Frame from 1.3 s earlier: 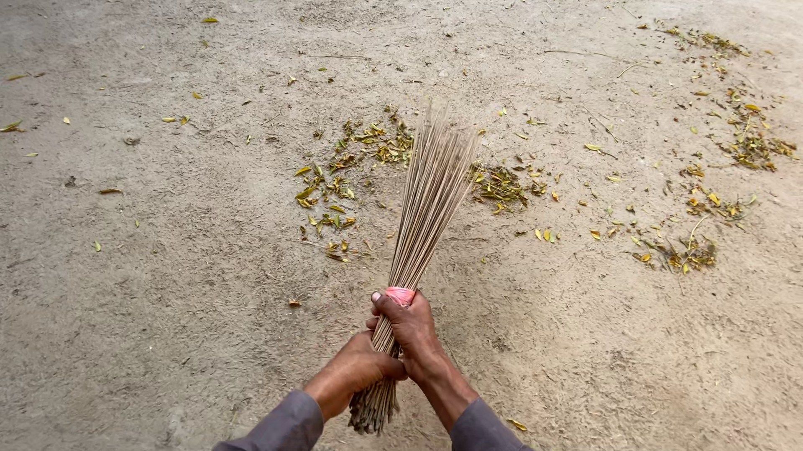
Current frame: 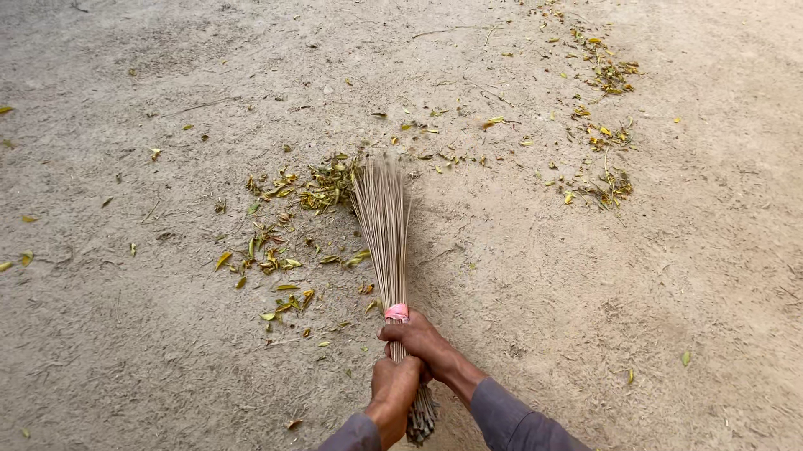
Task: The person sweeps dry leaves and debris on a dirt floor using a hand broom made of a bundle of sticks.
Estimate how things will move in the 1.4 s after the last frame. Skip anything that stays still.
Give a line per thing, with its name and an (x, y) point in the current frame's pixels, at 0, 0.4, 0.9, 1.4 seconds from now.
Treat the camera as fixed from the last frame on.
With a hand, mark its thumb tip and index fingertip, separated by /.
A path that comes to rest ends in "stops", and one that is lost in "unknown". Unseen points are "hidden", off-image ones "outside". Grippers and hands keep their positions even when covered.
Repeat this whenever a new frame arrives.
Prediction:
stick broom with pink binding: (394, 291) (499, 305) (451, 294) (517, 321)
pile of dry yellow-green leaves: (327, 187) (358, 181) stops
left hand: (419, 366)/(423, 375) (498, 376)/(499, 377) (475, 366)/(473, 363) (513, 399)/(504, 387)
right hand: (382, 331)/(385, 326) (476, 333)/(479, 329) (439, 331)/(441, 324) (495, 342)/(496, 346)

